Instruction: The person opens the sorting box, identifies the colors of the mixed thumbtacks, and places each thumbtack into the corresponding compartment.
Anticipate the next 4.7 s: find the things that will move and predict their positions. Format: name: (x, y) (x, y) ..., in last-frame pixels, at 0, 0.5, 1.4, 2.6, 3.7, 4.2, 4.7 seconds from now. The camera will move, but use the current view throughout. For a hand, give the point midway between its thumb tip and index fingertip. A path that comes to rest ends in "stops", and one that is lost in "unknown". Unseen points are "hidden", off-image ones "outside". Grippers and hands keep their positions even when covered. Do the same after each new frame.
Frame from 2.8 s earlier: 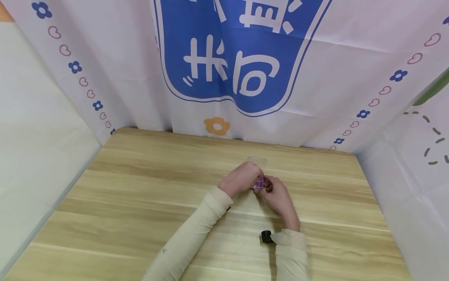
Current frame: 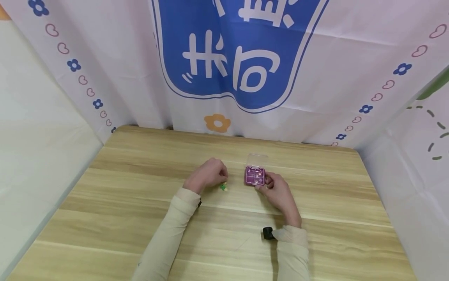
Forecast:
left hand: (221, 180) (218, 179) (218, 174) (242, 171) (254, 178) stops

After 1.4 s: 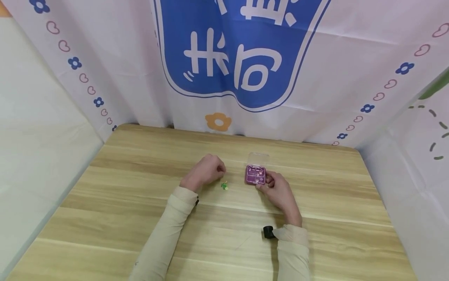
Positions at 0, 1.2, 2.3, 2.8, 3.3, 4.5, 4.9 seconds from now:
left hand: (218, 173) (243, 170) (254, 177) (254, 178) (255, 176) (216, 179) (218, 183)

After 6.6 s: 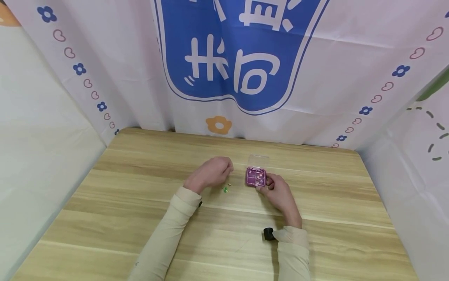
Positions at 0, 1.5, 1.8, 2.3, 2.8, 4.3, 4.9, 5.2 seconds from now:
left hand: (224, 171) (249, 179) (250, 179) (250, 178) (248, 177) (225, 186) stops

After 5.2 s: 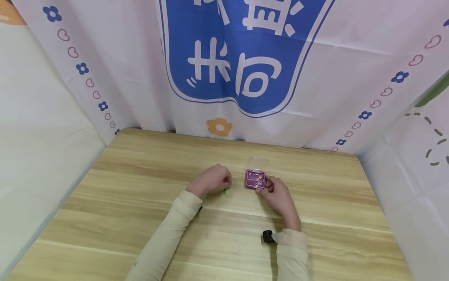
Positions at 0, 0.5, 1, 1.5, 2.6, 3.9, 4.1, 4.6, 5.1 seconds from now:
gold thumbtack: (229, 185) (234, 175) (243, 170) (251, 171) hidden hidden hidden hidden hidden
left hand: (224, 186) (227, 177) (237, 171) (244, 171) (246, 173) (233, 186) (228, 190) (222, 194) (221, 193)

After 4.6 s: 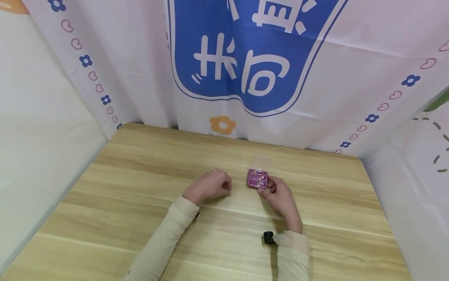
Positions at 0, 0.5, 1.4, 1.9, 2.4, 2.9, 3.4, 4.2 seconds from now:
yellow thumbtack: hidden hidden hidden hidden hidden (241, 183) (241, 176) (248, 170)
left hand: (224, 193) (223, 192) (230, 184) (228, 190) (230, 188) (235, 183) (235, 178) (242, 172)

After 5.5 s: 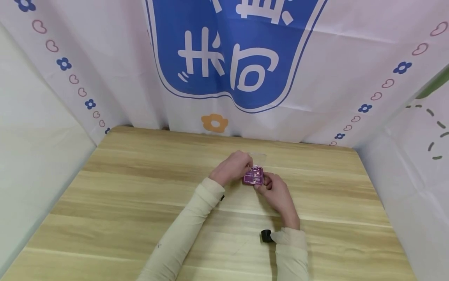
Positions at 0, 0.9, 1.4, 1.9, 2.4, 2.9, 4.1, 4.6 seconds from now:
left hand: (242, 169) (239, 168) (234, 171) (218, 181) (212, 189) (211, 190) (213, 180) (218, 178)

